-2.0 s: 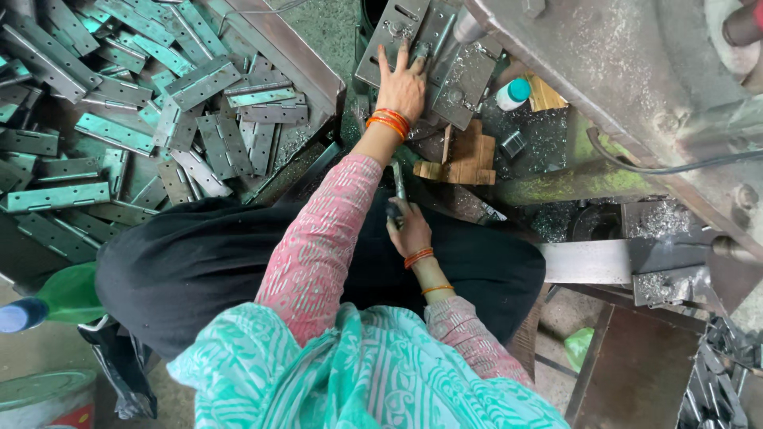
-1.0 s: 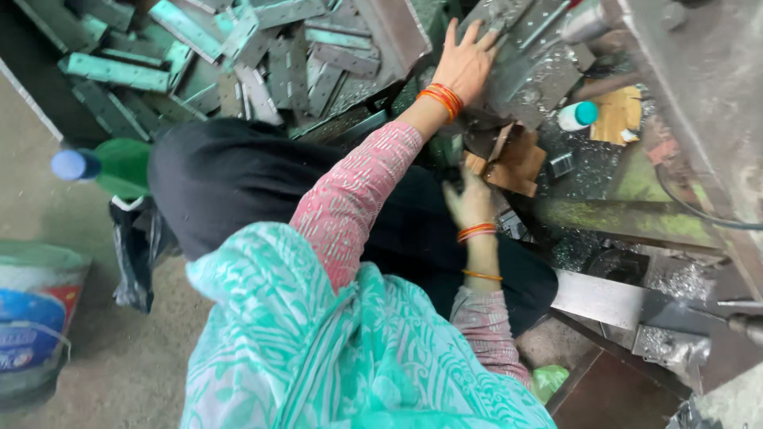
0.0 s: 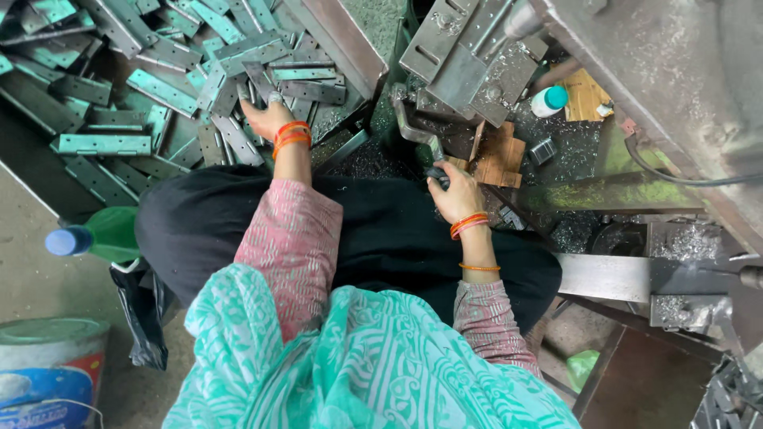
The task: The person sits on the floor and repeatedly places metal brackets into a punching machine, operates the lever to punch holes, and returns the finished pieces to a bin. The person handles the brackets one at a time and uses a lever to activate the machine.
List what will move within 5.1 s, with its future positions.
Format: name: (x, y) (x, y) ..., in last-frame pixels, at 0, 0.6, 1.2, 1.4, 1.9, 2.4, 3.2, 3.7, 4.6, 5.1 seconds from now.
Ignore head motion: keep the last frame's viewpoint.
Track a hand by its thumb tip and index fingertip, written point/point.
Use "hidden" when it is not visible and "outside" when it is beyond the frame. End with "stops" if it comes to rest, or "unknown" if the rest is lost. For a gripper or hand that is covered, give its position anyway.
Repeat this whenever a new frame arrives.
bent metal lever with black grip: (435, 148) (444, 153) (438, 162) (445, 147) (440, 146) (437, 150) (440, 148) (437, 151) (446, 152) (434, 174)
steel hinge bracket with holes: (256, 87) (464, 73) (482, 55) (485, 49) (490, 37) (496, 27) (489, 34) (461, 81) (471, 78) (473, 71)
left hand: (271, 91)/(240, 83) (442, 130)/(464, 90) (453, 98)/(463, 77) (457, 86)/(455, 80) (464, 77)/(463, 71) (466, 70)/(465, 59) (458, 91)/(456, 82) (436, 111)/(440, 99) (442, 118)/(452, 85) (444, 102)/(450, 91)
right hand: (429, 179)/(435, 163) (433, 179)/(442, 162) (419, 198)/(427, 176) (434, 182)/(445, 164) (431, 180)/(442, 161) (427, 186)/(435, 166) (429, 182)/(439, 164) (424, 183)/(434, 168) (465, 126)/(471, 111) (417, 208)/(426, 185)

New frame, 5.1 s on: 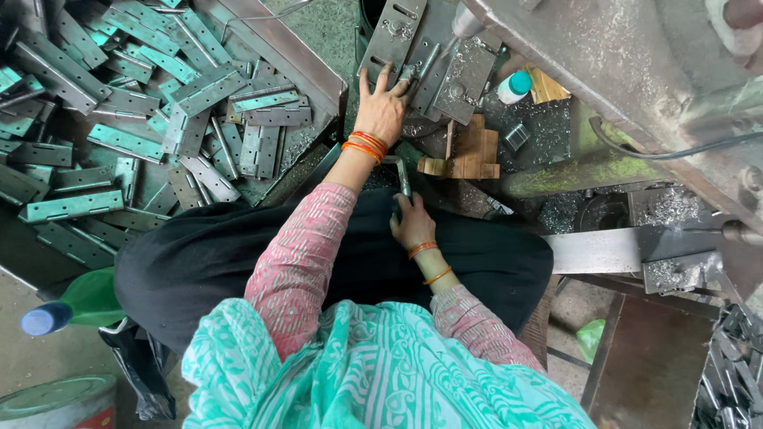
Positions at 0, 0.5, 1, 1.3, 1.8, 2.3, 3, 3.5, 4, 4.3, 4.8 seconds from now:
bent metal lever with black grip: (403, 179) (402, 173) (404, 156) (399, 168) (401, 164) (400, 167) (401, 153) (400, 163) (397, 163) (398, 161) (401, 167)
steel hinge bracket with holes: (423, 74) (429, 50) (429, 44) (427, 39) (438, 35) (439, 35) (435, 26) (437, 18) (430, 16) (436, 14) (432, 22)
left hand: (400, 108)/(405, 97) (410, 89)/(409, 79) (407, 94)/(409, 84) (406, 91)/(410, 75) (416, 73)/(416, 66) (413, 81)/(413, 72) (412, 78)/(409, 69) (414, 66)/(412, 53) (414, 70)/(410, 60) (415, 67)/(411, 56) (363, 86)/(362, 54)
right hand: (392, 215)/(397, 191) (393, 203)/(399, 183) (397, 195)/(402, 177) (391, 207)/(394, 185) (394, 199)/(397, 181) (395, 198)/(397, 182) (401, 181)/(407, 166) (395, 197)/(398, 177) (392, 203)/(394, 184) (394, 197)/(395, 180) (397, 202)/(403, 179)

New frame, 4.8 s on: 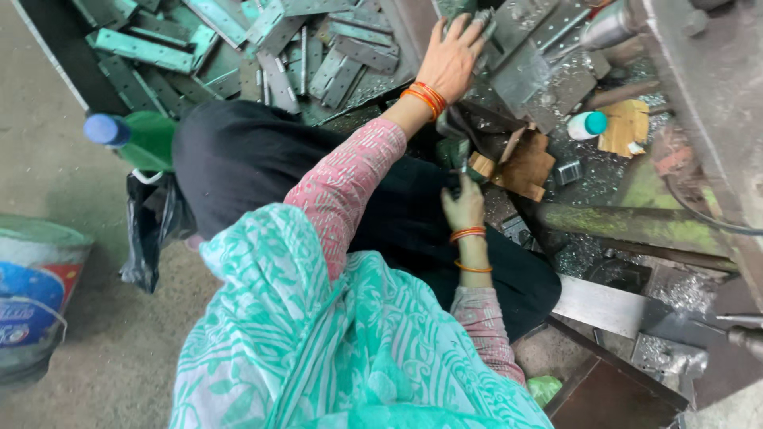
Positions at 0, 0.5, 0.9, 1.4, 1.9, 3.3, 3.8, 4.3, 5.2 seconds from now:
bent metal lever with black grip: (463, 157) (455, 145) (457, 146) (463, 146) (476, 140) (491, 154) (501, 153) (474, 168) (486, 152)
steel hinge bracket with holes: (360, 31) (360, 31) (347, 42) (309, 12) (323, 21) (519, 77) (524, 85) (530, 81) (539, 63)
left hand: (465, 64)/(480, 33) (330, 86)/(316, 65) (333, 70)/(314, 44) (324, 32)/(303, 15) (323, 28)/outside (470, 129)/(464, 103) (478, 106)/(504, 93) (485, 104)/(504, 89) (501, 88)/(510, 73)
right hand: (443, 188)/(459, 169) (447, 178)/(456, 161) (448, 180)/(457, 161) (451, 182)/(460, 163) (452, 179)/(462, 162) (456, 185)/(469, 167) (463, 179)/(476, 165) (440, 200)/(453, 183) (451, 183)/(464, 170)

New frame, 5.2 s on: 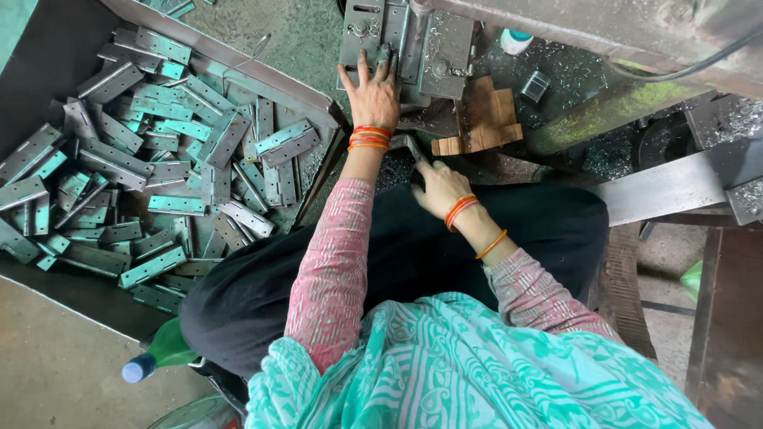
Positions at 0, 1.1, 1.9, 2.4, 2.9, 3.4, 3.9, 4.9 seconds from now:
bent metal lever with black grip: (415, 151) (416, 160) (414, 155) (411, 153) (411, 154) (411, 154) (413, 170) (407, 147)
steel hinge bracket with holes: (404, 43) (411, 36) (405, 25) (390, 82) (409, 98) (397, 76) (404, 67) (409, 26)
left hand: (391, 89)/(390, 71) (395, 80)/(400, 54) (393, 65)/(391, 48) (379, 121)/(382, 98) (371, 110)/(375, 88) (382, 119)/(374, 82) (386, 108)/(392, 87) (395, 74)/(397, 51)
right hand: (415, 192)/(420, 172) (418, 203)/(422, 178) (415, 196)/(418, 173) (409, 190)/(413, 169) (435, 109)/(442, 96) (409, 119)/(406, 101) (417, 214)/(415, 186) (415, 184)/(419, 158)

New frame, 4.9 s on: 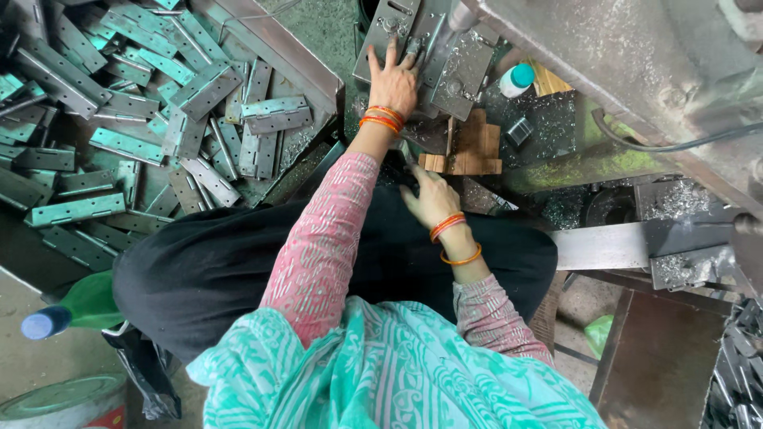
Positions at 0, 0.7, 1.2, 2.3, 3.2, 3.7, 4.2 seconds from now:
bent metal lever with black grip: (407, 155) (402, 159) (399, 171) (391, 163) (402, 158) (400, 172) (401, 157)
steel hinge bracket with holes: (432, 44) (435, 30) (434, 23) (434, 23) (434, 23) (434, 23) hidden
steel hinge bracket with holes: (277, 114) (277, 114) (277, 114) (280, 117) (413, 71) (419, 62) (417, 60)
left hand: (409, 84)/(416, 63) (410, 73)/(415, 49) (403, 69)/(407, 47) (270, 118)/(256, 112) (394, 113)/(402, 97) (393, 102)/(400, 89) (397, 108)/(395, 98)
right hand: (404, 191)/(413, 168) (399, 197)/(409, 174) (393, 208)/(396, 186) (393, 196)/(396, 179) (398, 194)/(403, 174) (394, 206)/(398, 185) (397, 192)/(400, 172)

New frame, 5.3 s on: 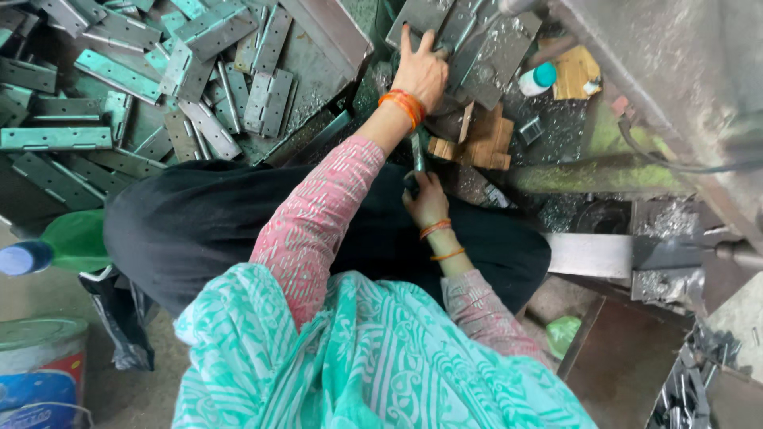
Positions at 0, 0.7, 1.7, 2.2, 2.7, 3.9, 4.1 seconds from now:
bent metal lever with black grip: (417, 153) (415, 140) (422, 139) (419, 144) (415, 154) (427, 135) (431, 141)
steel hinge bracket with holes: (461, 36) (459, 18) (477, 11) (474, 11) (482, 3) (468, 57) (470, 78)
left hand: (433, 78)/(430, 71) (434, 71)/(435, 64) (454, 48)/(451, 44) (442, 59)/(440, 51) (456, 41)/(455, 32) (424, 79)/(440, 56) (433, 65)/(431, 49)
right hand: (401, 192)/(406, 176) (404, 187)/(409, 172) (416, 170)/(419, 155) (413, 180)/(416, 163) (396, 198)/(402, 179) (418, 158)/(431, 144) (456, 124)/(467, 108)

